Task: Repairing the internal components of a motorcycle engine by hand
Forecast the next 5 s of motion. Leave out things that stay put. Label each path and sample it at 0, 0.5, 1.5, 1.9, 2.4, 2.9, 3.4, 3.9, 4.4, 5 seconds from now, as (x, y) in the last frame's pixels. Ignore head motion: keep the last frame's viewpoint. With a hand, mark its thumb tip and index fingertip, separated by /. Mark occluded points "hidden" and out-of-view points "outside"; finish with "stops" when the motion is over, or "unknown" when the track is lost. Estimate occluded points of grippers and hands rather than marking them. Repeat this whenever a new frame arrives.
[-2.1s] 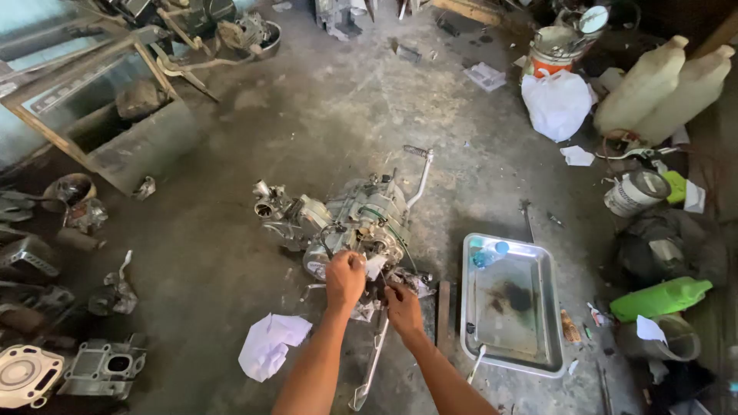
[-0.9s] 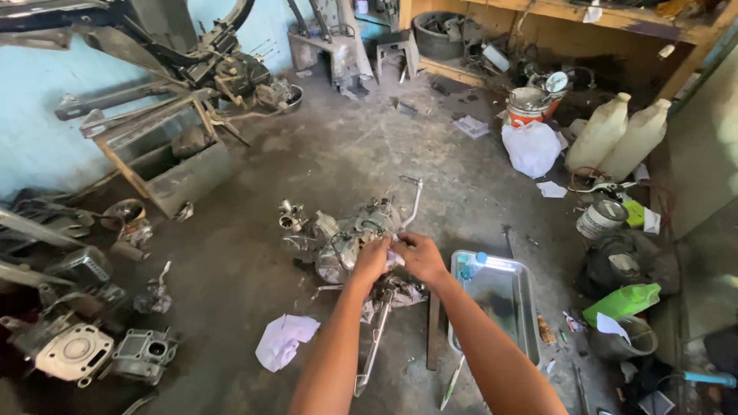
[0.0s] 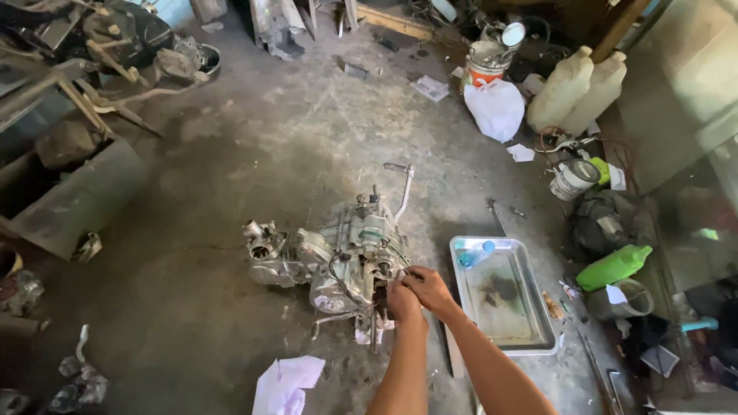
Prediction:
thin dark metal hand tool: (412, 274) (423, 275) (420, 291) (424, 287) (420, 287) (424, 282) (438, 289) (427, 290) (420, 279) (424, 282)
left hand: (408, 279)/(417, 281) (410, 279)/(417, 279) (407, 288)/(410, 286) (411, 283)/(413, 282) (409, 285)/(406, 277) (403, 271)/(406, 254) (428, 268)/(420, 259) (396, 260)/(409, 247) (400, 265)/(406, 250) (403, 263)/(403, 257)
right hand: (401, 278)/(399, 274) (416, 279)/(412, 276) (412, 295)/(414, 283) (417, 291)/(417, 282) (412, 291)/(412, 282) (421, 298)/(424, 281) (436, 297)/(434, 282) (424, 296)/(425, 283) (415, 279)/(415, 275) (419, 287)/(420, 274)

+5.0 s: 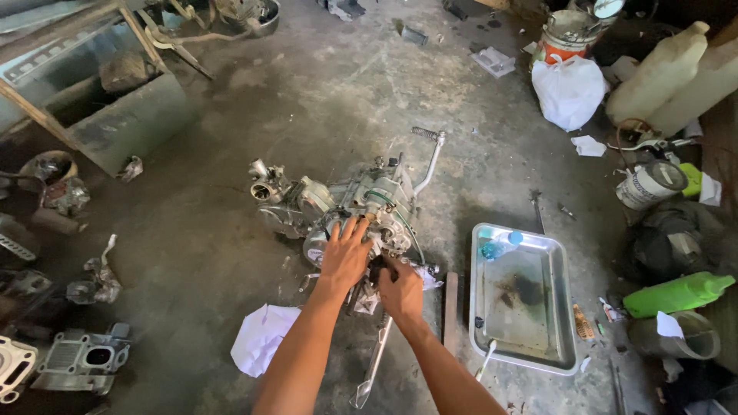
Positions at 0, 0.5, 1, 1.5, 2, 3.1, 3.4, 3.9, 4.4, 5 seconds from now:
thin dark metal hand tool: (387, 266) (387, 263) (388, 268) (387, 261) (396, 254) (388, 256) (387, 254) (393, 254) (387, 250) (396, 271)
right hand: (382, 271)/(384, 259) (382, 267)/(382, 254) (382, 273)/(380, 259) (384, 265)/(383, 249) (391, 254)/(390, 249) (377, 272)/(383, 253) (383, 256)/(380, 250) (388, 255)/(388, 248) (385, 256)/(382, 250) (394, 275)/(391, 265)

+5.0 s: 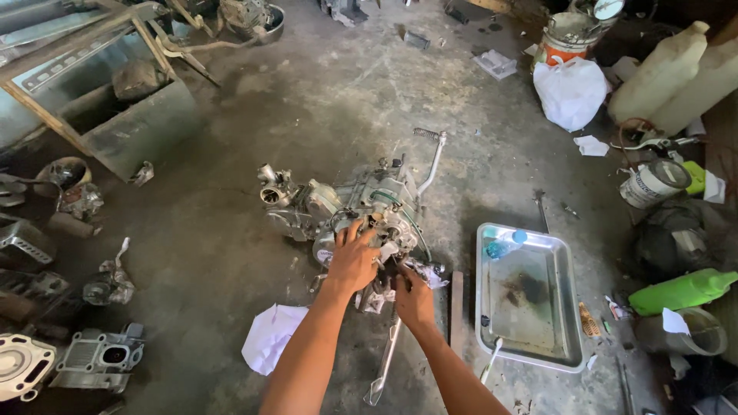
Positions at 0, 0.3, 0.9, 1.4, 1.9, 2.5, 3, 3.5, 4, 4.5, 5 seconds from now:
thin dark metal hand tool: (402, 274) (401, 272) (387, 261) (387, 259) (387, 253) (394, 248) (392, 249) (391, 255) (392, 252) (396, 252) (390, 255)
left hand: (375, 263)/(375, 260) (376, 264)/(373, 259) (374, 248)/(374, 246) (373, 249)/(371, 249) (375, 254)/(373, 246) (377, 248)/(373, 240) stops
right hand: (400, 278)/(398, 268) (397, 274)/(394, 264) (385, 262)/(384, 252) (388, 263)/(385, 253) (386, 261)/(389, 260) (397, 258)/(398, 260) (390, 258)/(393, 257) (392, 259)/(392, 261) (392, 256)/(391, 254) (399, 253)/(395, 252) (393, 258)/(395, 260)

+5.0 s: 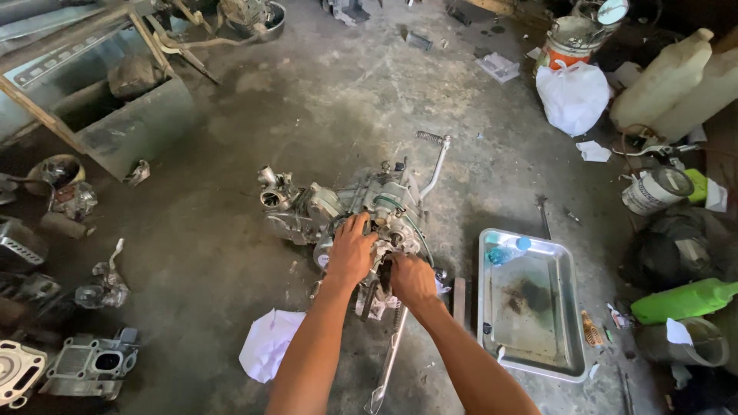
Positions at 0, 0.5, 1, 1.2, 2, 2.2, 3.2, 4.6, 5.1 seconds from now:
thin dark metal hand tool: (391, 258) (398, 262) (405, 266) (407, 269) hidden hidden hidden hidden hidden
right hand: (394, 261)/(395, 264) (395, 268)/(394, 261) (404, 270)/(400, 267) (403, 270)/(403, 266) (400, 251)/(402, 252) (398, 247)/(401, 247) (400, 238)/(400, 244) stops

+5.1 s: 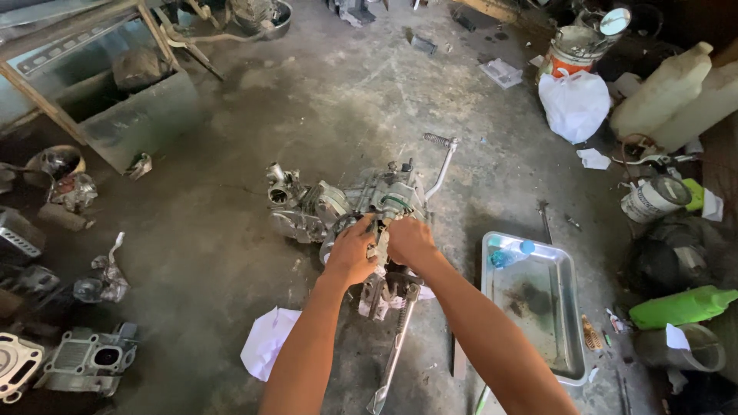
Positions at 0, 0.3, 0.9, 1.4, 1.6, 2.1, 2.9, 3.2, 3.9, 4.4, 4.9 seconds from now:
thin dark metal hand tool: hidden hidden hidden hidden hidden hidden (409, 256) (409, 255) (408, 266) (394, 273) (401, 277)
right hand: (398, 240)/(401, 241) (400, 240)/(402, 242) (403, 236)/(403, 239) (402, 237)/(404, 238) (402, 239)/(399, 244) (402, 242)/(400, 247) (409, 255)/(409, 250) (405, 256)/(405, 252) (406, 269)/(403, 262) (390, 276)/(387, 266) (398, 283)/(398, 271)

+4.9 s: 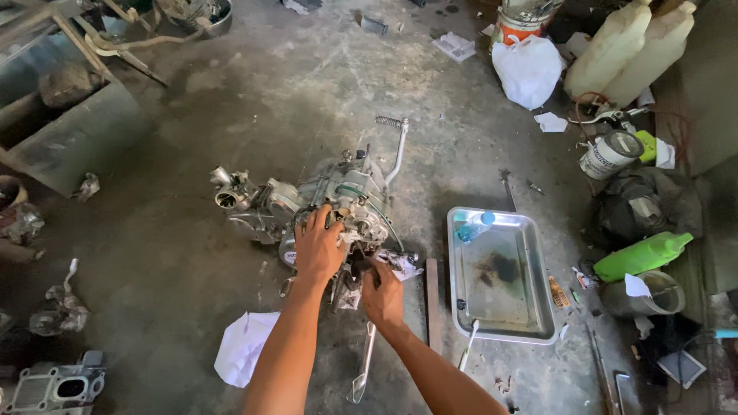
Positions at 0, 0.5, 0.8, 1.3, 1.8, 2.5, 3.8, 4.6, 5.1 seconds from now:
thin dark metal hand tool: (369, 267) (368, 256) (366, 256) (366, 254) (361, 250) (362, 245) hidden hidden hidden
left hand: (341, 240)/(338, 232) (346, 243)/(341, 230) (343, 244)/(342, 236) (345, 244)/(343, 237) (342, 248)/(342, 239) (342, 250)/(341, 241) (334, 248)/(340, 217) stops
right hand: (367, 274)/(366, 261) (362, 255)/(360, 248) (362, 254)/(361, 247) (361, 255)/(362, 250) (362, 254)/(358, 243) (367, 253)/(367, 253) (351, 254)/(347, 250) (345, 263)/(343, 254) (352, 253)/(349, 250)

